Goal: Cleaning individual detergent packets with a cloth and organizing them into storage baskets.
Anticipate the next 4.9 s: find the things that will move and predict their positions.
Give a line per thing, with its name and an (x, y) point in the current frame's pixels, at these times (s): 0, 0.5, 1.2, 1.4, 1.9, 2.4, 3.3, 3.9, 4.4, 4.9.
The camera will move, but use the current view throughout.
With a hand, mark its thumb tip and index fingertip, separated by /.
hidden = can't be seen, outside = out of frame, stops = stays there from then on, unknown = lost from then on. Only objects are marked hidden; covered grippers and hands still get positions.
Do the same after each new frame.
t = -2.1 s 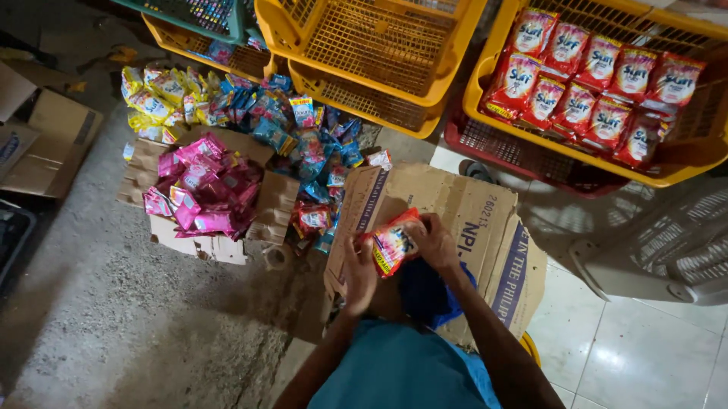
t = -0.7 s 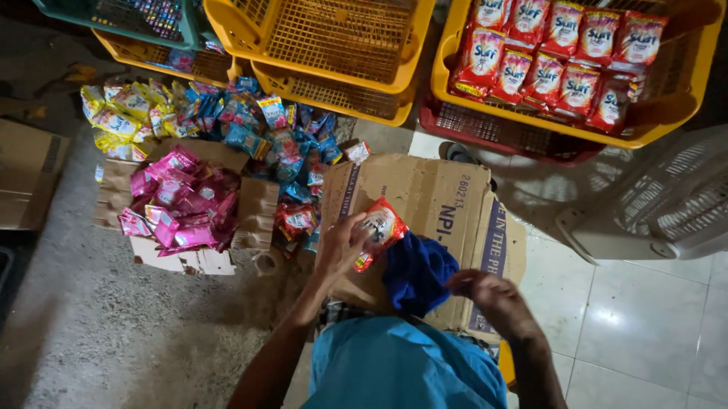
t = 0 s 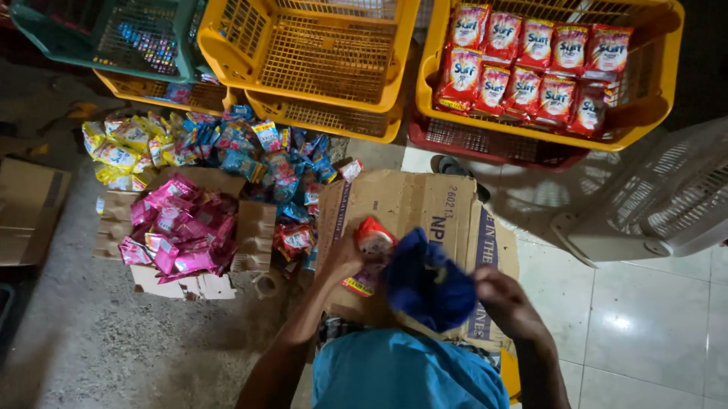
bundle of red Surf detergent packets: (369, 254) (371, 258) (369, 226) (351, 240) (362, 235) (370, 242) (353, 249) (363, 254) (360, 240) (354, 227)
blue cloth: (430, 283) (464, 282) (395, 267) (398, 259) (398, 270) (405, 261) (414, 256) (381, 262) (401, 272) (396, 266)
left hand: (383, 261)/(362, 229) (348, 232)/(378, 233) (368, 243)/(385, 232) (371, 245)/(372, 233) (353, 222)/(361, 218) (365, 231)/(382, 227) (312, 233)/(351, 220) (351, 226)/(379, 210) (352, 217)/(348, 220) (343, 222)/(351, 219)
right hand: (480, 289)/(473, 289) (547, 290)/(524, 279) (370, 292)/(370, 253) (374, 258)/(383, 222) (395, 257)/(395, 224) (407, 204)/(392, 227) (444, 226)/(441, 221) (381, 294)/(370, 255) (405, 246)/(402, 245) (383, 283)/(368, 254)

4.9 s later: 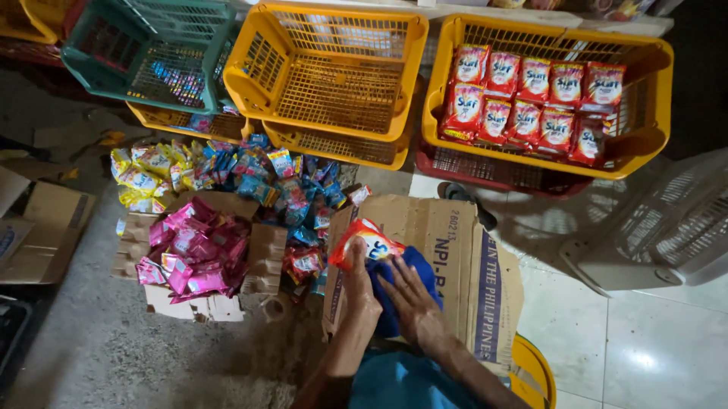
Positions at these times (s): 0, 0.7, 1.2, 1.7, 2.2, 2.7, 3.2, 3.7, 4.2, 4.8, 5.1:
bundle of red Surf detergent packets: (367, 250) (372, 263) (389, 260) (383, 275) (366, 252) (377, 266) (372, 270) (356, 230) (344, 227) (350, 244) (362, 244)
blue cloth: (407, 289) (410, 294) (395, 290) (408, 293) (404, 295) (411, 277) (407, 283) (414, 264) (382, 260) (398, 266) (399, 255)
left hand: (356, 244)/(365, 243) (368, 248)/(362, 250) (422, 288)/(407, 255) (395, 292)/(392, 267) (360, 257)/(355, 259) (355, 247)/(374, 224) (349, 254)/(368, 241) (324, 225)/(357, 232) (343, 225)/(363, 234) (325, 237)/(341, 221) (339, 238)/(354, 225)
right hand: (395, 305)/(380, 276) (409, 267)/(409, 246) (400, 279)/(381, 266) (399, 255)/(388, 235) (400, 313)/(382, 296) (404, 241)/(397, 209) (404, 233)/(394, 215) (457, 232)/(431, 230) (373, 280)/(371, 248) (423, 248)/(422, 241) (404, 257)/(395, 238)

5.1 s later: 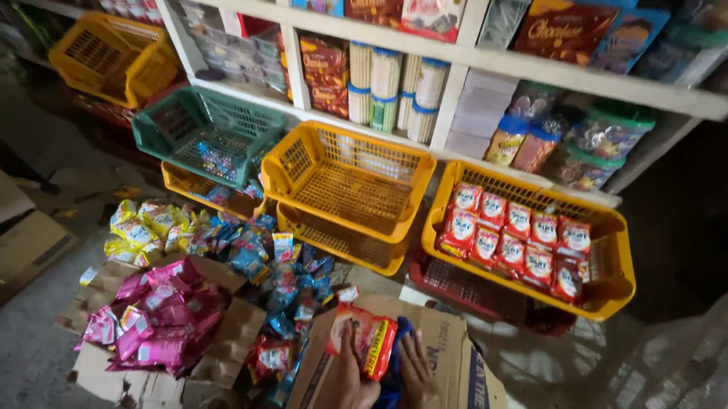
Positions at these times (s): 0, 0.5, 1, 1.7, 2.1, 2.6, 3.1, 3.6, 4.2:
bundle of red Surf detergent packets: (364, 341) (376, 343) (377, 351) (393, 362) (394, 369) (379, 378) (381, 390) (382, 388) (389, 396)
blue cloth: (397, 361) (406, 386) (423, 375) (413, 386) (407, 396) (405, 365) (426, 390) (419, 392) (411, 395)
left hand: (345, 329)/(359, 321) (360, 331)/(380, 331) (355, 336)/(369, 334) (370, 356)/(392, 350) (388, 352)/(391, 356) (363, 364)/(390, 355) (358, 386)/(384, 367) (382, 404)/(385, 387) outside/(397, 370)
right hand: (401, 365)/(397, 342) (409, 375)/(397, 343) (454, 352)/(455, 334) (437, 357)/(408, 342) (424, 376)/(406, 368) (403, 376)/(400, 349) (440, 378)/(430, 370) (427, 392)/(419, 386) (424, 397)/(419, 376)

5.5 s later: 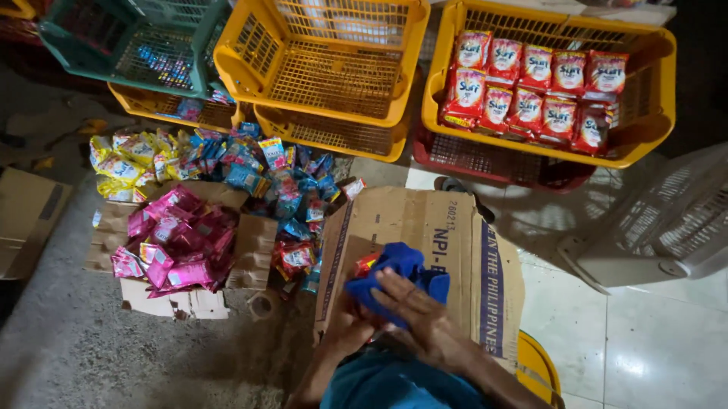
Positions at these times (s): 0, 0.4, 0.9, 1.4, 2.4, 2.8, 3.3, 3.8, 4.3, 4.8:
bundle of red Surf detergent packets: (367, 278) (368, 308) (375, 306) (362, 302) (362, 270) (359, 262) (371, 292) (378, 300) (374, 304) (376, 306)
blue cloth: (398, 284) (394, 279) (416, 274) (424, 278) (396, 295) (392, 282) (416, 272) (401, 278) (398, 288) (416, 281)
left hand: (382, 320)/(367, 271) (391, 331)/(375, 277) (364, 330)/(368, 292) (338, 302)/(341, 273) (348, 287)/(353, 275) (344, 282)/(350, 268) (331, 280)/(370, 271) (342, 282)/(380, 274) (345, 276)/(382, 271) (353, 278)/(388, 275)
right hand: (383, 331)/(374, 291) (386, 318)/(374, 276) (433, 271)/(421, 250) (459, 264)/(439, 268) (368, 342)/(361, 301) (376, 330)/(368, 288) (438, 253)/(425, 271) (399, 278)/(388, 255) (389, 291)/(386, 273) (422, 268)/(414, 244)

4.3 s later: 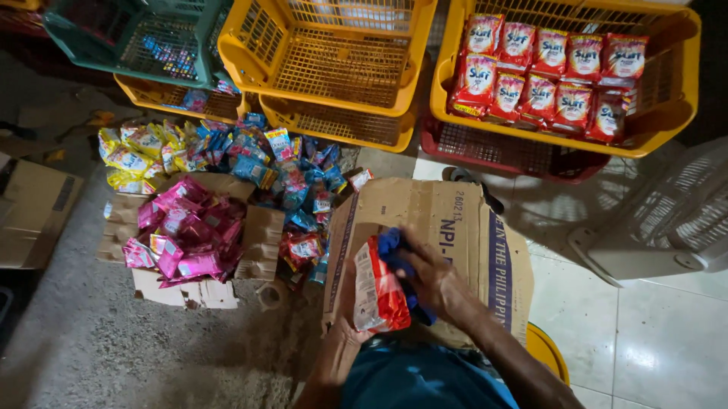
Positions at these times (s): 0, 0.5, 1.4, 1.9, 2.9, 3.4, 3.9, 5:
bundle of red Surf detergent packets: (379, 286) (381, 288) (386, 286) (373, 257) (367, 259) (353, 243) (339, 226) (374, 269)
blue cloth: (403, 270) (421, 263) (417, 267) (409, 246) (406, 272) (383, 235) (367, 211) (399, 264)
left hand: (350, 259)/(387, 253) (357, 261)/(393, 257) (357, 265)/(384, 260) (358, 259)/(372, 253) (352, 255)/(360, 254) unknown
right hand: (394, 273)/(391, 256) (428, 250)/(420, 226) (426, 291)/(413, 279) (402, 278)/(403, 254) (386, 242)/(396, 264) unknown

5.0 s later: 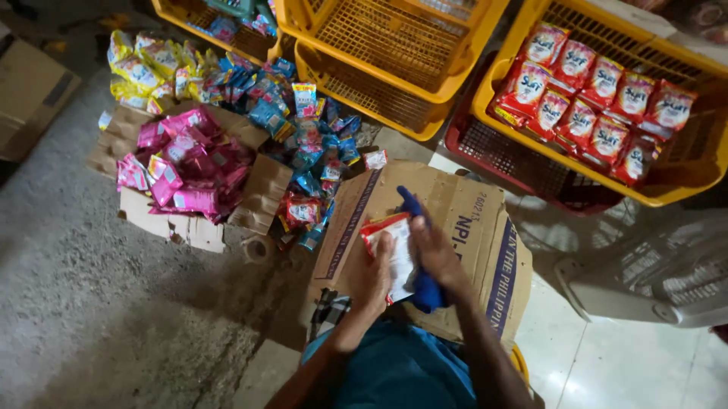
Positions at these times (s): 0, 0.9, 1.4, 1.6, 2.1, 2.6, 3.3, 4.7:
bundle of red Surf detergent packets: (389, 257) (377, 254) (377, 264) (377, 265) (393, 281) (400, 262) stops
blue cloth: (422, 259) (426, 282) (427, 282) (437, 279) (454, 286) stops
left hand: (385, 236)/(382, 232) (358, 246)/(385, 233) (344, 238)/(380, 238) (346, 240)/(392, 252) (375, 280)/(370, 267) (378, 282)/(383, 268) (375, 279)/(375, 267) (374, 280)/(377, 270)
right hand: (415, 214)/(410, 190) (426, 301)/(421, 268) (436, 269)/(447, 263) (442, 277)/(456, 241) (419, 232)/(405, 242) (415, 239)/(413, 235) (422, 252)/(422, 237) (431, 268)/(430, 254)

